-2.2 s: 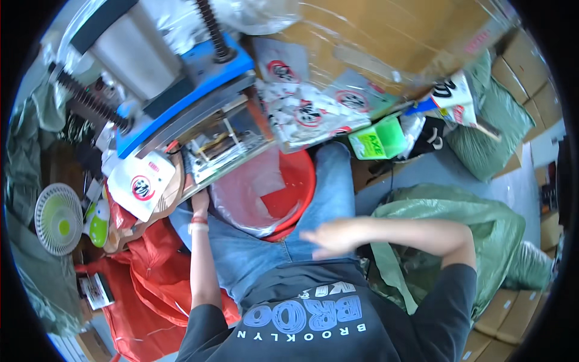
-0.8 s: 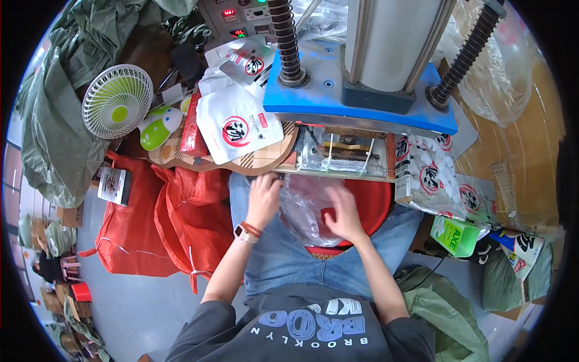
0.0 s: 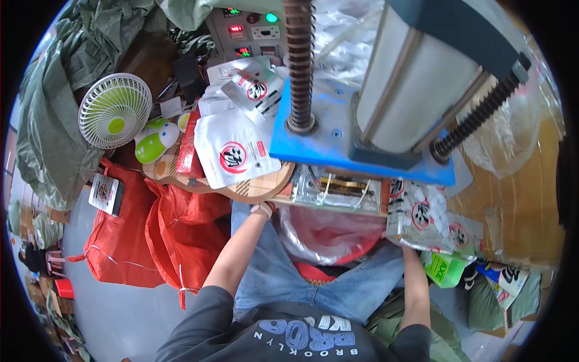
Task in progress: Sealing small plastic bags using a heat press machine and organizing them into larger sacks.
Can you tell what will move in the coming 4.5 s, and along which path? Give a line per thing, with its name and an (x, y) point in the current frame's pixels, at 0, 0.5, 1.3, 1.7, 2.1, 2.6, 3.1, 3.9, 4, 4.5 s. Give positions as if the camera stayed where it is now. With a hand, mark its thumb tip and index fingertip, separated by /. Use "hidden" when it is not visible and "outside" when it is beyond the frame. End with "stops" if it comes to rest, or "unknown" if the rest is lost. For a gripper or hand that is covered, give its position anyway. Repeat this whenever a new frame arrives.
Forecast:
stack of silver printed pouches: (233, 131) (233, 131) (229, 130) (217, 128) (241, 119) (239, 124) stops
silver pouch with black label: (255, 93) (255, 93) (255, 93) (296, 240) (304, 238) (311, 237) (317, 235) stops
silver printed pouch: (235, 152) (235, 152) (230, 151) (219, 154) (246, 140) (243, 141) (245, 148) (296, 239) (300, 251) (337, 261)
white plastic spout: hidden hidden hidden hidden hidden hidden hidden (328, 272) (333, 274) (355, 260)
left hand: (287, 192)/(288, 182) (291, 211)/(289, 203) unknown
right hand: (387, 225)/(392, 220) (389, 228)/(393, 226) (246, 130)/(256, 108) (325, 265)/(328, 255) (266, 191)/(285, 156) (255, 165)/(282, 131) (420, 200)/(425, 189) (339, 268)/(334, 252) (341, 272)/(338, 258) (342, 277)/(358, 241)

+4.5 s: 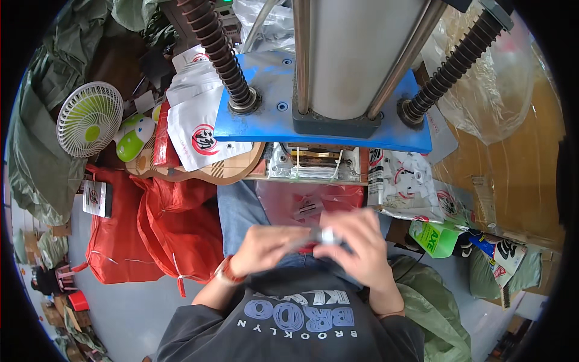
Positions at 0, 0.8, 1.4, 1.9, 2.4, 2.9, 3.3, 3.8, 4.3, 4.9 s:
silver printed pouch: (306, 239) (318, 193) (318, 193) hidden hidden hidden hidden hidden hidden hidden
silver printed pouch: (206, 137) (224, 160) (302, 236) (313, 194) (312, 198) hidden hidden hidden hidden hidden
silver printed pouch: hidden hidden (205, 138) (205, 138) (238, 192) (314, 216) (314, 196) (314, 196) hidden hidden
silver printed pouch: hidden hidden hidden hidden (205, 137) (205, 137) (205, 137) (241, 196) (314, 205) (313, 194)
silver printed pouch: hidden hidden hidden hidden hidden hidden hidden (204, 138) (204, 138) (221, 166)
white plastic spout: (327, 236) (327, 199) (325, 170) hidden hidden hidden hidden hidden hidden hidden
white plastic spout: hidden (401, 198) (325, 232) hidden hidden hidden hidden hidden hidden hidden
white plastic spout: hidden hidden hidden hidden (360, 235) (321, 175) hidden hidden hidden hidden
white plastic spout: hidden hidden hidden hidden hidden hidden hidden (323, 225) (320, 160) hidden
left hand: (298, 238)/(306, 233) (236, 184)/(233, 164) (297, 236)/(300, 227) (296, 171)/(291, 161) (230, 210)/(241, 197) (306, 211)/(309, 212) (290, 167)/(273, 146) (238, 210)/(248, 199) (312, 199)/(317, 196) (243, 184)/(233, 158)
right hand: (319, 254)/(329, 216) (393, 211)/(408, 193) (319, 251)/(329, 221) (386, 207)/(388, 199) (347, 240)/(360, 224) (355, 225)/(373, 186) (383, 205)/(388, 197) (325, 235)/(328, 226) (366, 218)/(391, 182) (386, 220)/(397, 203)

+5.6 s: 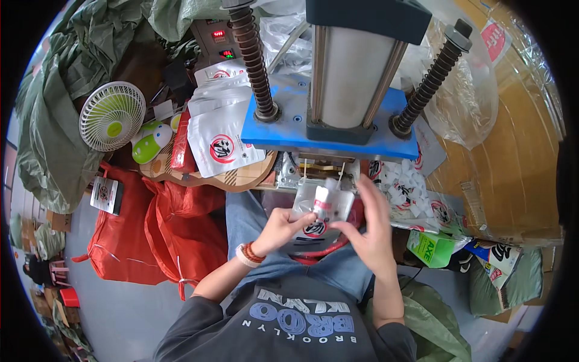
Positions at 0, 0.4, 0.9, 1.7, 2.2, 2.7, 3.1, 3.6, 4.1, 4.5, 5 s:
silver printed pouch: (318, 215) (318, 203) (317, 203) hidden hidden hidden hidden hidden hidden hidden hidden
silver printed pouch: (223, 145) (223, 145) (251, 189) (319, 203) (318, 201) (318, 201) hidden hidden hidden hidden hidden
silver printed pouch: hidden hidden (223, 145) (223, 145) (241, 184) (311, 232) (318, 203) (319, 203) (319, 203) hidden hidden
silver printed pouch: hidden hidden hidden hidden (223, 144) (223, 144) (223, 144) (247, 188) (311, 231) (317, 203) (316, 204)
silver printed pouch: hidden hidden hidden hidden hidden hidden hidden (223, 145) (223, 145) (223, 145) (249, 188)
white plastic spout: hidden hidden (360, 229) hidden hidden (323, 183) hidden hidden hidden hidden hidden
white plastic spout: hidden hidden hidden hidden (378, 234) (333, 218) hidden hidden hidden hidden hidden
white plastic spout: hidden hidden hidden hidden hidden hidden hidden (402, 210) (332, 226) hidden hidden
left hand: (312, 220)/(314, 219) (307, 184)/(307, 178) (245, 205)/(252, 194) (313, 188)/(315, 186) (239, 198)/(246, 188) (307, 234)/(310, 227) (314, 190)/(314, 188) (241, 205)/(250, 191) (302, 238)/(308, 229) (312, 187)/(312, 183) (243, 203)/(252, 189)
right hand: (341, 224)/(361, 190) (385, 207)/(390, 198) (350, 232)/(359, 220) (383, 209)/(388, 203) (365, 241)/(381, 227) (337, 245)/(349, 224) (385, 196)/(386, 188) (397, 212)/(401, 197) (328, 249)/(340, 216) (388, 212)/(390, 207) (358, 223)/(375, 210)

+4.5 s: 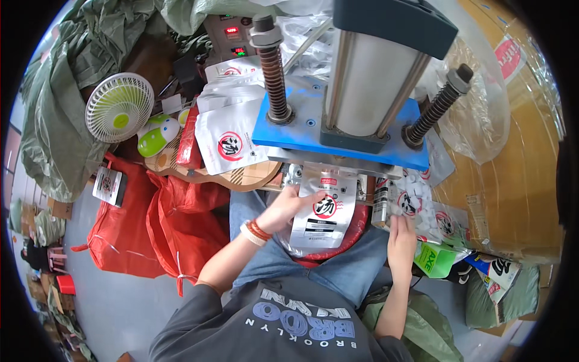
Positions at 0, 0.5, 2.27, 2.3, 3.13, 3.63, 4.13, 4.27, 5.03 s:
silver printed pouch: (231, 143) (255, 188) (324, 197) (324, 197) hidden hidden hidden hidden hidden
silver printed pouch: hidden (231, 142) (321, 228) (321, 225) (322, 208) hidden hidden hidden hidden
silver printed pouch: hidden hidden (232, 142) (232, 142) (256, 189) (325, 223) (323, 209) (323, 209) hidden
silver printed pouch: hidden hidden hidden hidden (232, 142) (232, 142) (230, 142) (247, 171) (324, 229)
white plastic spout: hidden (382, 230) (331, 184) (331, 184) hidden hidden hidden hidden hidden
white plastic spout: hidden hidden (338, 218) (337, 194) hidden hidden hidden hidden hidden
white plastic spout: hidden hidden hidden hidden (370, 236) (340, 189) hidden hidden hidden
white plastic spout: hidden hidden hidden hidden hidden hidden (397, 221) (404, 224) (347, 216)
left hand: (319, 191)/(319, 187) (247, 203)/(258, 190) (304, 238)/(307, 234) (310, 225)/(310, 226) (251, 206)/(261, 195) (320, 218)/(321, 218) (265, 167)/(249, 140) (256, 191)/(254, 167) (320, 233)/(323, 227)
right hand: (393, 220)/(395, 215) (364, 231)/(382, 219) (334, 255)/(347, 233) (347, 239)/(365, 217) (358, 241)/(371, 233) (356, 225)/(376, 199) (396, 227)/(396, 216) (397, 231)/(405, 216) (342, 221)/(348, 209)

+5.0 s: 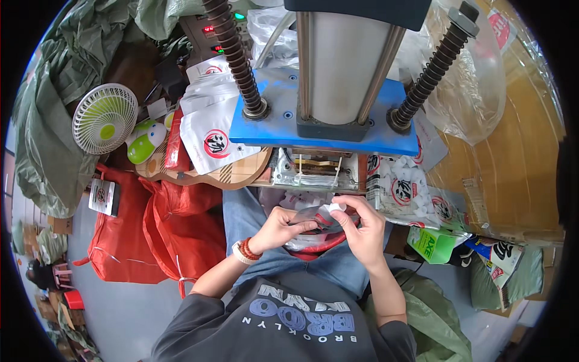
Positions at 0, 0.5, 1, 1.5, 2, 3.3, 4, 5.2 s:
silver printed pouch: (314, 223) (314, 201) (313, 200) (313, 200) hidden hidden hidden hidden
silver printed pouch: (217, 140) (217, 140) (237, 181) (308, 233) (315, 201) hidden hidden hidden
silver printed pouch: hidden hidden (217, 140) (217, 140) (217, 140) (314, 201) (315, 194) hidden
silver printed pouch: hidden hidden hidden hidden hidden (216, 140) (273, 222) (313, 195)
silver printed pouch: hidden hidden hidden hidden hidden hidden (215, 141) (259, 197)
white plastic spout: (337, 208) (331, 197) (325, 185) (319, 174) hidden hidden hidden hidden
white plastic spout: hidden hidden (389, 222) (329, 223) hidden hidden hidden hidden
left hand: (313, 226)/(316, 220) (313, 184)/(317, 180) (235, 194)/(241, 184) (301, 241)/(305, 231) (295, 182)/(289, 175) (298, 179)/(300, 171) (263, 236)/(275, 226) (248, 215)/(259, 204)
right hand: (334, 213)/(338, 200) (386, 184)/(390, 179) (377, 229)/(389, 212) (327, 248)/(334, 213) (384, 210)/(385, 203) (381, 212)/(385, 208) (309, 259)/(305, 247) (325, 238)/(330, 230)

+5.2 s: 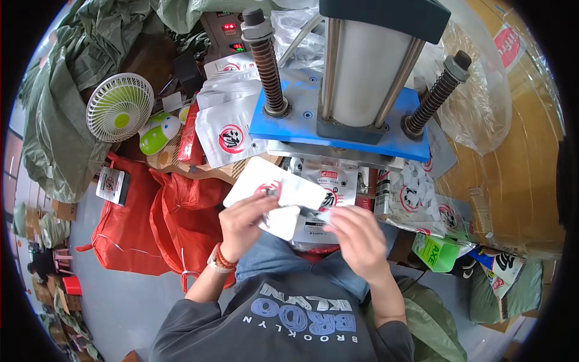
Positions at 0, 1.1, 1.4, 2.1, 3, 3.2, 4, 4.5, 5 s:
silver printed pouch: (271, 195) (326, 201) (326, 201) hidden hidden hidden hidden hidden hidden
silver printed pouch: (232, 136) (251, 168) (264, 185) (326, 217) (330, 207) (330, 207) hidden hidden hidden
silver printed pouch: hidden (231, 133) (231, 133) (231, 133) (231, 133) (231, 133) (233, 138) (244, 172) (290, 224)
white plastic spout: hidden (405, 217) (379, 220) (337, 182) hidden hidden hidden hidden hidden
left hand: (258, 211)/(271, 201) (258, 188)/(258, 171) (250, 210)/(263, 194) (317, 212)/(317, 218) (195, 61)/(178, 54) (201, 62)/(185, 56) (278, 131)/(261, 99) (258, 193)/(251, 172) (275, 234)/(287, 227)
right hand: (334, 238)/(341, 229) (395, 222)/(398, 209) (359, 235)/(360, 213) (357, 227)/(379, 192) (396, 204)/(398, 198) (397, 205)/(399, 197) (402, 200)/(406, 196) (332, 247)/(336, 236) (335, 250)/(325, 236)

